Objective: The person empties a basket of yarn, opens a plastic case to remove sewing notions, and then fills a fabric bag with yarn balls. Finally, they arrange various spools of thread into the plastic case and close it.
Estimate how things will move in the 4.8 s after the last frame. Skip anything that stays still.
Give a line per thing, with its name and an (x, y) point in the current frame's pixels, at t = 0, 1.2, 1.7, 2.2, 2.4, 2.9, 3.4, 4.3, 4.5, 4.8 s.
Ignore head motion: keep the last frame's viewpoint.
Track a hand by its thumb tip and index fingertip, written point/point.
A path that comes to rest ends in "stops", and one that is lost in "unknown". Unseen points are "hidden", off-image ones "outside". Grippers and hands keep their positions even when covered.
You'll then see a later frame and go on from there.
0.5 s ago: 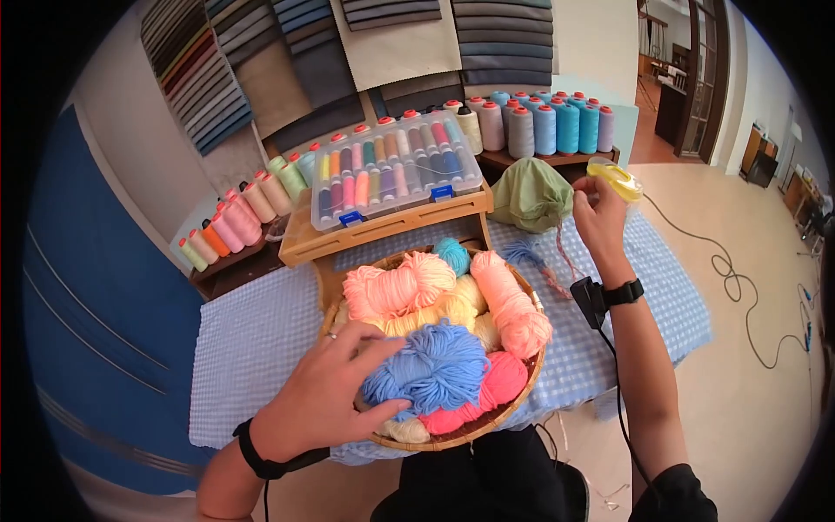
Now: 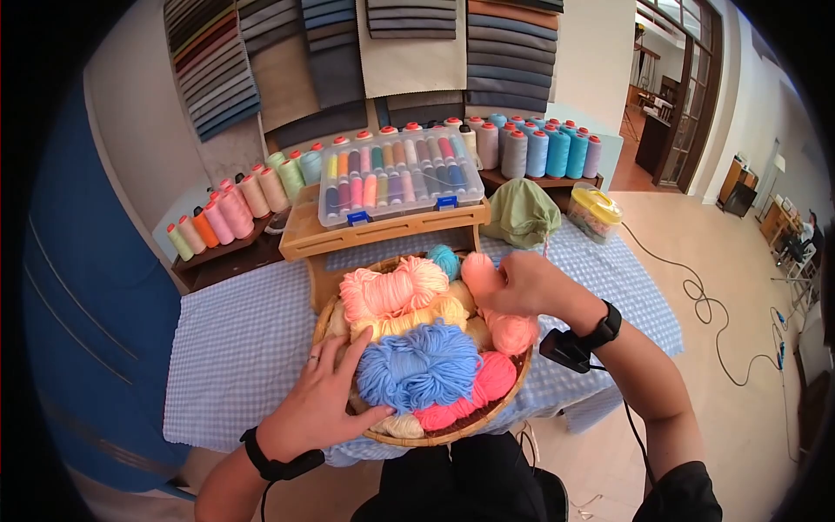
wicker basket of yarn: (423, 347) (423, 347) (408, 353) (286, 417) (228, 378) (205, 322) (209, 319) (212, 313) stops
left hand: (385, 415)/(363, 334) (345, 377)/(306, 315) (315, 383)/(329, 372) (205, 463)/(210, 447) (179, 442)/(185, 430) (181, 374)/(189, 369) (171, 361)/(190, 367) (339, 381)/(323, 336) (381, 388)/(349, 341) (381, 388)/(348, 343)
right hand: (479, 306)/(510, 294) (498, 275)/(517, 290) (565, 230)/(560, 244) (566, 226)/(564, 237) (561, 232)/(558, 243) (552, 239)/(553, 251) (550, 244)/(554, 258) (548, 235)/(546, 253) (546, 237)/(546, 256) (538, 245)/(546, 262)

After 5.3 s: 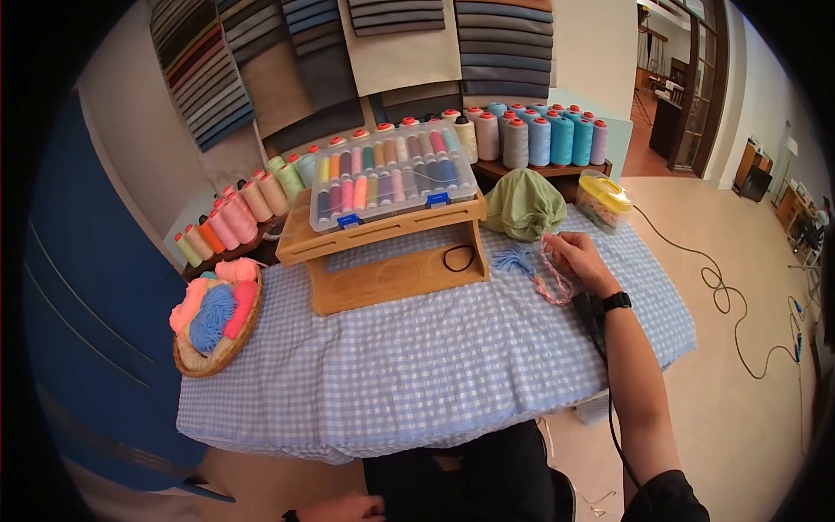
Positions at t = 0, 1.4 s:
left hand: (376, 518)/(370, 515) outside

